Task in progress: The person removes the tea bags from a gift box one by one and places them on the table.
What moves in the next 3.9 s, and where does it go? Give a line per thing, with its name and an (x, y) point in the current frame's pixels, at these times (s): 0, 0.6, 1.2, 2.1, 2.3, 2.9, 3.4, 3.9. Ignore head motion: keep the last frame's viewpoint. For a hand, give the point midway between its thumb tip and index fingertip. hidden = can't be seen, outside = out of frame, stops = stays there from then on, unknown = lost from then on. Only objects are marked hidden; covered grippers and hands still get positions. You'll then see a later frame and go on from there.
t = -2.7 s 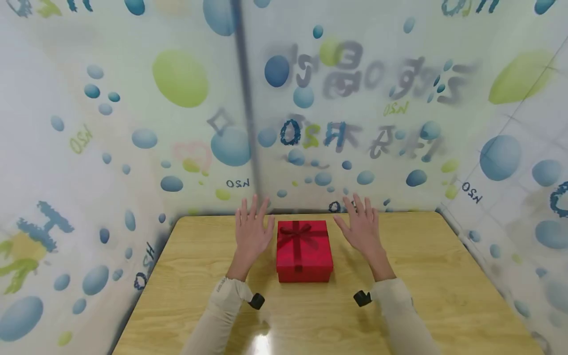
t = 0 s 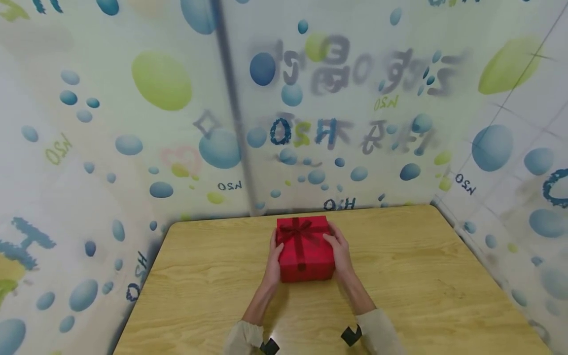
red gift box lid with bow: (304, 243) (306, 236) (287, 235) (241, 249) (239, 255) (232, 262) (227, 263) (225, 262)
left hand: (274, 235) (273, 230) (255, 230) (209, 249) (206, 255) (202, 262) (200, 266) (198, 266)
right hand: (323, 227) (322, 220) (305, 219) (253, 244) (248, 256) (243, 268) (240, 272) (237, 270)

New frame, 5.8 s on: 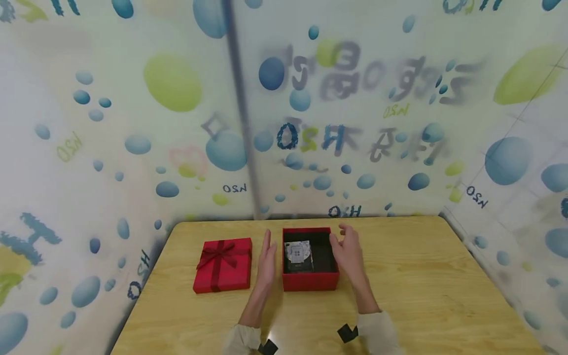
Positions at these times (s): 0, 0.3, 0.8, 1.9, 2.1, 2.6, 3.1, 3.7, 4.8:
red gift box base: (310, 258) (308, 258) (299, 257) stops
white and black tea bag: (298, 255) (298, 255) (298, 255) (287, 255) (287, 255) (286, 255) (285, 255) (284, 247) (321, 226)
left hand: (263, 234) (275, 241) (267, 243) stops
right hand: (328, 228) (324, 235) (316, 233) (290, 249) (290, 255) (286, 259) (281, 260) (280, 252) (322, 227)

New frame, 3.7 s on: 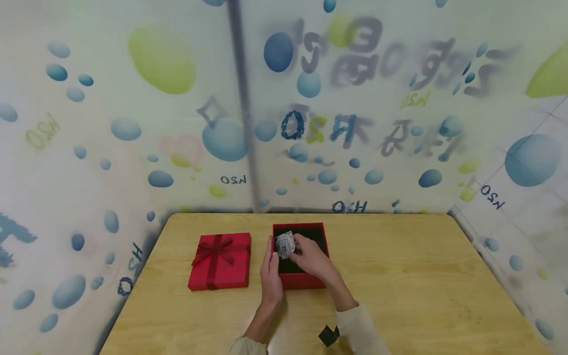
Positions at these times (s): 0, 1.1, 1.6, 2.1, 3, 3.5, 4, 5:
white and black tea bag: (286, 246) (326, 225) (337, 220) (339, 225) (341, 234) stops
right hand: (282, 251) (327, 225) (339, 222) (341, 226) (345, 235) (345, 235) (345, 236) (345, 230)

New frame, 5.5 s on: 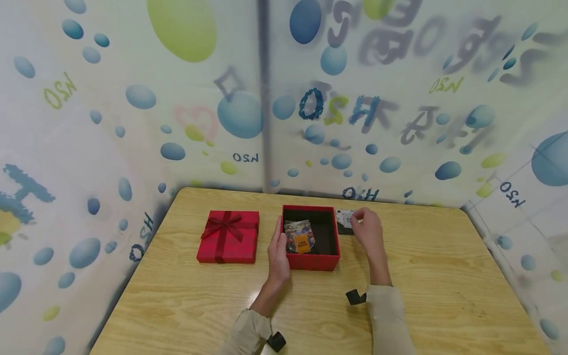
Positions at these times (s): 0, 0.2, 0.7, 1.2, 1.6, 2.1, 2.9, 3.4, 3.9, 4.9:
tea bag with orange label: (300, 238) (300, 238) (300, 238) (300, 238) (300, 238) (298, 238) (298, 239) (297, 238) (299, 238) (329, 212)
right hand: (350, 217) (345, 215) (333, 215) (324, 211) (305, 218) (300, 229) (300, 234) (294, 234) (289, 248) (332, 210)

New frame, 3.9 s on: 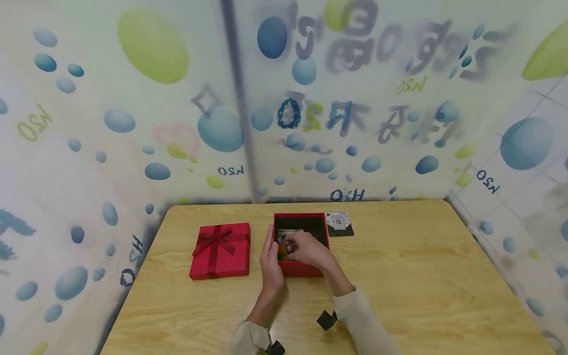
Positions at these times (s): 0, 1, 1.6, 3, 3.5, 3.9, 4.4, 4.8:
tea bag with orange label: (288, 244) (315, 215) (317, 217) (357, 212) (365, 218) (367, 221) stops
right hand: (280, 254) (318, 213) (320, 214) (360, 211) (368, 218) (371, 222) stops

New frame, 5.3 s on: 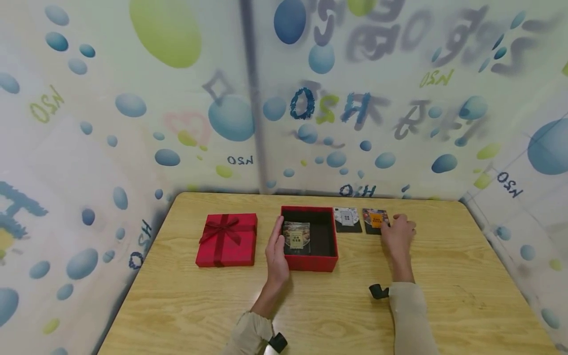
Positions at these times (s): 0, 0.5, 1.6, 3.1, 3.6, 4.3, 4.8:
right hand: (385, 220) (376, 211) (310, 221) (297, 234) (295, 237) (295, 232) (293, 239)

